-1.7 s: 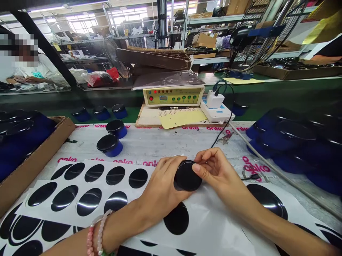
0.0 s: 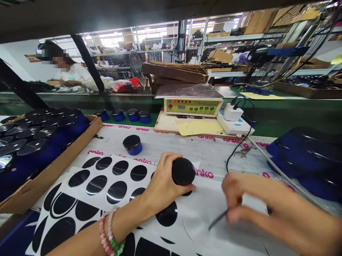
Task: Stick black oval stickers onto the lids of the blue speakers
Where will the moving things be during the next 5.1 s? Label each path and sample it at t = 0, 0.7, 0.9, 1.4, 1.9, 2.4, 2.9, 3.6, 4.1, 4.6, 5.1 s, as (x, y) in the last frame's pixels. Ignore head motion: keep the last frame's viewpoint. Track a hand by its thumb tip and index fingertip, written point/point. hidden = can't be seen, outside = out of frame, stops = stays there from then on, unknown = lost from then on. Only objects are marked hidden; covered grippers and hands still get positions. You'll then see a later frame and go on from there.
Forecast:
blue speaker with black lid: (183, 172) (186, 178) (186, 178) (186, 178) (187, 179) (184, 166) (148, 119) (139, 114) stops
blue speaker with black lid: (133, 144) (133, 144) (133, 144) (133, 144) (133, 144) (133, 144) (133, 144) (161, 159) (167, 163) (179, 175) (177, 175)
black oval sticker: (219, 218) (187, 177) (187, 177) (187, 178) (187, 179) (184, 163) (163, 141) (138, 115) stops
black oval sticker: (186, 192) (186, 192) (186, 192) (186, 192) (186, 192) (186, 192) (186, 192) (180, 187) (193, 171) (176, 173) (175, 173)
left hand: (192, 186)/(182, 157) (189, 189)/(189, 164) (189, 189)/(189, 164) (190, 189)/(189, 165) (190, 189)/(189, 165) (182, 169)/(188, 148) (149, 126)/(144, 120) (167, 163)/(166, 142) (176, 174)/(167, 150) (184, 189)/(180, 161) (184, 190)/(181, 161)
right hand: (222, 205)/(229, 216) (196, 166)/(199, 176) (196, 166)/(199, 176) (195, 168)/(200, 177) (195, 169)/(201, 178) (216, 155)/(221, 157) (190, 207)/(180, 207) (186, 194)/(175, 191) (199, 168)/(201, 167) (187, 165)/(189, 173) (184, 165)/(189, 172)

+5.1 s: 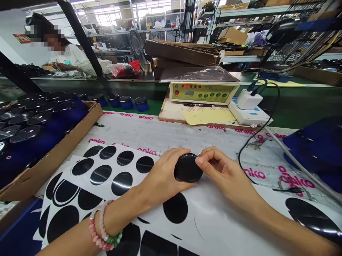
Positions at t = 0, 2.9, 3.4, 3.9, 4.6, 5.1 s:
blue speaker with black lid: (188, 168) (136, 99) stops
blue speaker with black lid: hidden (253, 111) (231, 123) (203, 138) (194, 145) (193, 146)
black charging cable: (242, 151) (242, 151) (242, 151) (242, 151) (242, 151) (313, 129)

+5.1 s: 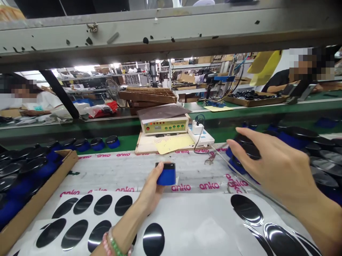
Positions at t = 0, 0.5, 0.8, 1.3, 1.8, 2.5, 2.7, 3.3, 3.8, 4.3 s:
blue speaker with black lid: (166, 174) (175, 180) (172, 180) (171, 182) (173, 181) (177, 178) (177, 176) (149, 159) stops
white sheet of black oval stickers: (158, 224) (158, 224) (158, 224) (158, 224) (158, 224) (158, 224) (158, 224) (158, 224) (166, 208) (163, 209)
black charging cable: (216, 151) (208, 157) (204, 158) (197, 158) (203, 158) (211, 160) (210, 162) (211, 172) (212, 176) (210, 178)
left hand: (161, 161)/(167, 163) (163, 162)/(175, 164) (160, 163)/(172, 164) (167, 170)/(173, 168) (181, 183)/(167, 165) (177, 187)/(185, 187) (183, 187)/(181, 169) (155, 174)/(147, 151) outside/(156, 230) (133, 221)/(132, 189)
right hand: (231, 144)/(232, 134) (198, 175)/(192, 169) (193, 181)/(185, 168) (187, 183)/(181, 179) (190, 183)/(186, 182) (188, 185)/(186, 191) (188, 183)/(184, 188) (208, 229)/(217, 222) outside/(188, 224) (213, 250)/(206, 229)

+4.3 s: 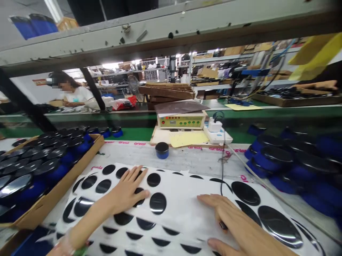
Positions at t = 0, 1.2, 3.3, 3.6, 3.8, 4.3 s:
blue speaker with black lid: hidden (211, 178) (181, 155) stops
blue speaker with black lid: hidden (264, 165) (264, 165) (264, 161) (257, 160) (218, 175)
white sheet of black oval stickers: (172, 196) (172, 208) stops
black charging cable: (222, 174) (242, 158) (255, 161) (257, 153) (279, 175) (252, 158)
left hand: (146, 199)/(146, 173) (212, 166)/(213, 163) (224, 142)/(216, 139) (281, 174)/(267, 153) (262, 151)/(257, 145) (209, 151)/(230, 171)
right hand: (218, 236)/(213, 218) (240, 188)/(247, 209) (259, 198)/(246, 194) (284, 203)/(273, 204) (306, 197)/(287, 188) (254, 188)/(249, 197)

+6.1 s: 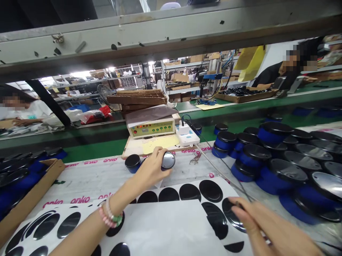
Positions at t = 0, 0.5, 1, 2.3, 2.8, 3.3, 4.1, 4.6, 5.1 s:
blue speaker with black lid: (133, 163) (133, 163) (133, 163) (133, 163) (133, 163) (133, 163) (132, 163) (123, 166) (120, 166)
blue speaker with black lid: (197, 130) (205, 144) (224, 179) (169, 197) (177, 192) (176, 190) (177, 190) (159, 208) (163, 204)
black charging cable: (219, 173) (216, 162) (212, 151) (195, 171) (190, 162) (186, 161) (190, 167) (186, 174) (176, 167)
left hand: (168, 170)/(168, 154) (215, 126)/(212, 121) (221, 179)/(214, 157) (160, 170)/(188, 188) (193, 203)/(173, 170) (167, 168)/(183, 176) (137, 172)/(135, 152) (159, 245)/(158, 192) (132, 172)/(127, 153)

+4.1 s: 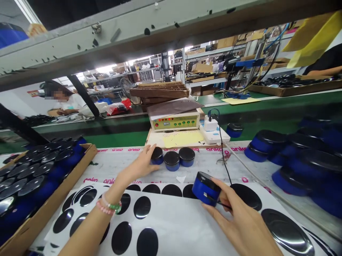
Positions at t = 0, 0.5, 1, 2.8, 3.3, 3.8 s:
blue speaker with black lid: (156, 155) (151, 157) (148, 156) stops
blue speaker with black lid: (206, 189) (188, 204) (189, 200) stops
blue speaker with black lid: (234, 130) (234, 130) (234, 130) (234, 130) (223, 130) (240, 170)
black charging cable: (226, 167) (222, 174) (213, 165) (232, 166) (244, 175) (258, 184)
left hand: (161, 165)/(159, 144) (194, 244)/(187, 188) (158, 164)/(153, 145) (179, 137)/(174, 122) (248, 137)/(246, 125) (274, 178)/(280, 163)
right hand: (210, 201)/(212, 178) (206, 224)/(192, 204) (221, 186)/(227, 195) (296, 200)/(284, 222) unknown

